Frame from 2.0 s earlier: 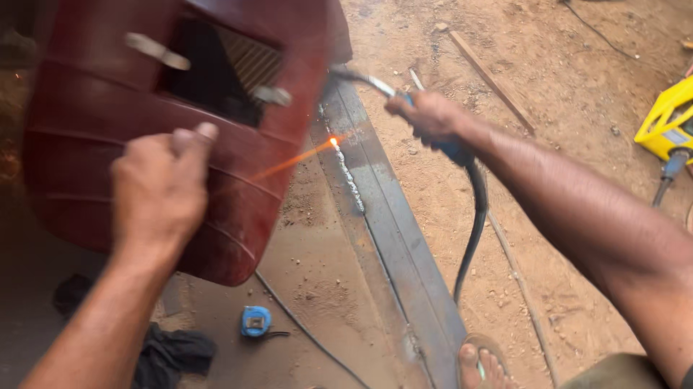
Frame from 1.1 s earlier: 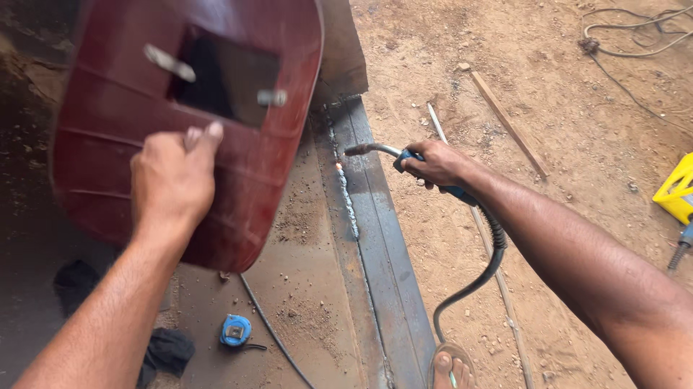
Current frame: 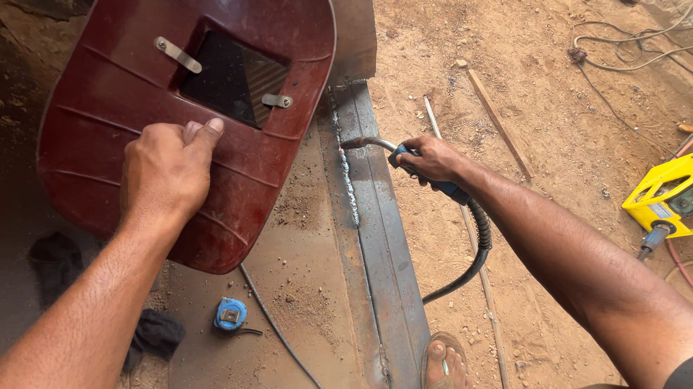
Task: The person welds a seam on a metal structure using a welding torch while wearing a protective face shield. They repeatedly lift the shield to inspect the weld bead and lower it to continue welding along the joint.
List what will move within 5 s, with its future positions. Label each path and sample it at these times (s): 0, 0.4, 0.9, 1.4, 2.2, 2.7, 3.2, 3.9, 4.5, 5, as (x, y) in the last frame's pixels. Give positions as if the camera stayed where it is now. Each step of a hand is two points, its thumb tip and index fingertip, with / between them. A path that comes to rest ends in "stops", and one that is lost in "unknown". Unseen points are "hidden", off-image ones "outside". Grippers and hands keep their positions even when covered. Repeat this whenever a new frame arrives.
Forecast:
dark red welding face shield: (189, 113) (190, 119) (224, 125) (328, 183) (326, 181) stops
left hand: (214, 120)/(201, 161) (214, 126)/(206, 176) (238, 135)/(223, 177) (321, 193)/(285, 207) stops

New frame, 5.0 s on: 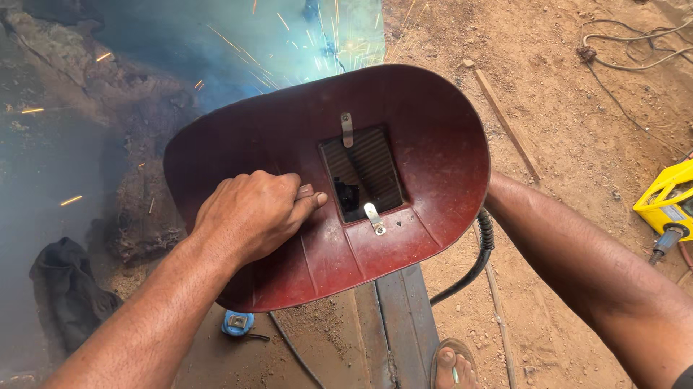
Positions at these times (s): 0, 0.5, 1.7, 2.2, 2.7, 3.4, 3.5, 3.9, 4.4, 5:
dark red welding face shield: (326, 186) (326, 187) (252, 142) (329, 195) (323, 185) (319, 185) (320, 186) (317, 188) (319, 188) (163, 132)
left hand: (322, 195)/(287, 213) (322, 197)/(289, 218) (262, 156)/(240, 187) (323, 202)/(285, 219) (319, 197)/(286, 213) (315, 198)/(280, 214) (315, 198)/(280, 213) (314, 199)/(280, 212) (314, 199)/(279, 218) (200, 149)/(184, 177)

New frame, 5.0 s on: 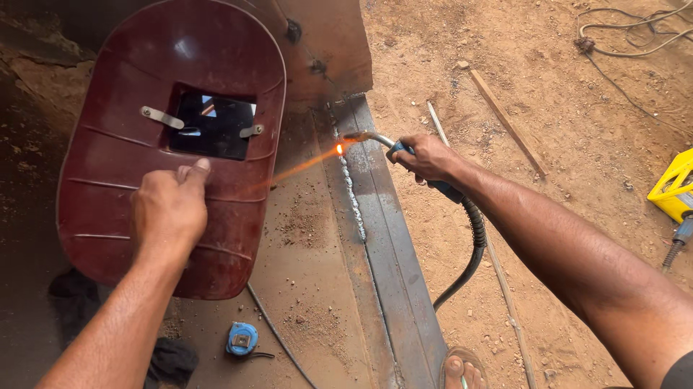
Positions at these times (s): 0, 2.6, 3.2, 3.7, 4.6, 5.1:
dark red welding face shield: (173, 151) (319, 191) (319, 191) (226, 145) (286, 171) (324, 190)
blue-handled welding torch: (412, 158) hidden hidden hidden (436, 191) hidden
left hand: (206, 163)/(194, 191) (313, 204)/(283, 221) (313, 205)/(284, 224) (245, 162)/(237, 194) (286, 181)/(267, 209) (316, 199)/(288, 220)

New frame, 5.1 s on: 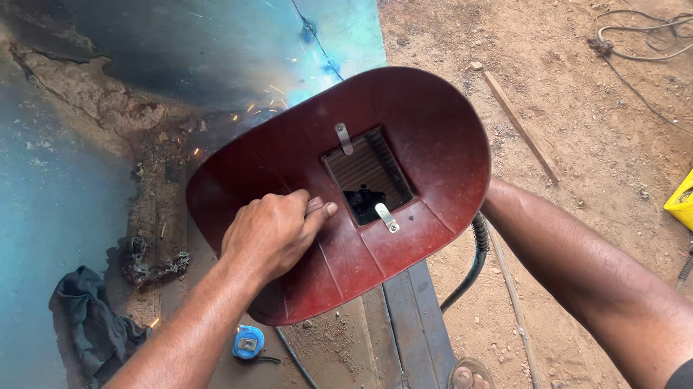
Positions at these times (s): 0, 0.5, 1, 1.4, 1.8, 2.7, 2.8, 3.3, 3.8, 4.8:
dark red welding face shield: (339, 194) (339, 197) (336, 194) (185, 136) (222, 86) (394, 340) (399, 356) outside outside outside
blue-handled welding torch: hidden hidden hidden (454, 164) (601, 221) (603, 320) (603, 331) (603, 379) outside outside
left hand: (331, 204)/(302, 224) (332, 208)/(301, 224) (328, 200)/(302, 224) (214, 134)/(212, 182) (255, 90)/(245, 126) (386, 358)/(364, 340) (387, 370)/(363, 355) outside outside outside
right hand: (412, 169)/(414, 171) (411, 170)/(414, 171) (407, 166)/(409, 166) (435, 160)/(436, 152) (575, 215)/(587, 192) outside outside (587, 375)/(584, 355) outside/(603, 384) outside

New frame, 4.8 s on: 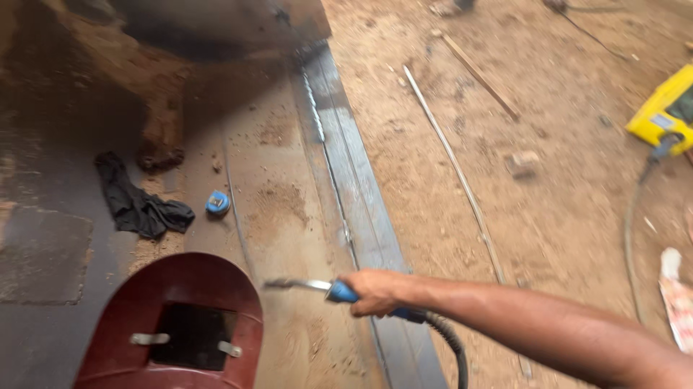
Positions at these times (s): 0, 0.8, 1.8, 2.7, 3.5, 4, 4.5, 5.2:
dark red welding face shield: (173, 330) (129, 138) (109, 200) (148, 308) (204, 173) (254, 200) (331, 240) (326, 240)
blue-handled welding torch: (352, 294) (438, 199) (469, 190) (619, 312) (426, 216) (426, 224) (446, 231) (475, 240)
left hand: (200, 350)/(185, 367) (176, 152)/(180, 193) (116, 218)/(129, 240) (166, 286)/(170, 317) (222, 191)/(212, 225) (262, 211)/(243, 224) (317, 248)/(284, 261) (316, 252)/(286, 263)
right hand: (356, 310)/(337, 296) (435, 170)/(417, 189) (459, 163)/(457, 188) (591, 297)/(617, 322) (407, 197)/(418, 222) (400, 202)/(414, 226) (407, 198)/(417, 221) (405, 199)/(414, 222)

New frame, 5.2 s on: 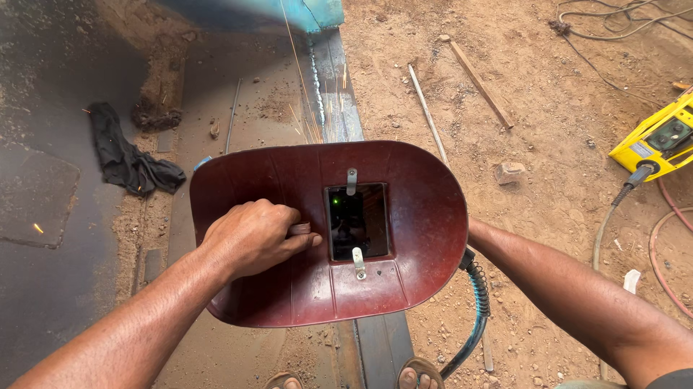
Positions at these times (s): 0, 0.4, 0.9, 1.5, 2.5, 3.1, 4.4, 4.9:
dark red welding face shield: (328, 232) (325, 236) (325, 238) (255, 179) (325, 229) (326, 233) (321, 236) (225, 155)
blue-handled welding torch: (467, 258) (465, 259) (465, 260) (422, 227) (462, 254) (462, 257) (459, 254) (423, 208)
left hand: (317, 242)/(284, 249) (315, 244)/(281, 250) (317, 245)/(281, 249) (267, 187)/(250, 220) (319, 233)/(288, 245) (322, 238)/(290, 252) (316, 238)/(289, 248) (242, 168)/(220, 215)
right hand: (404, 208)/(410, 233) (404, 207)/(409, 231) (402, 207)/(406, 231) (404, 202)/(409, 229) (404, 207)/(407, 229) (404, 206)/(405, 226) (403, 207)/(402, 220) (406, 193)/(404, 199)

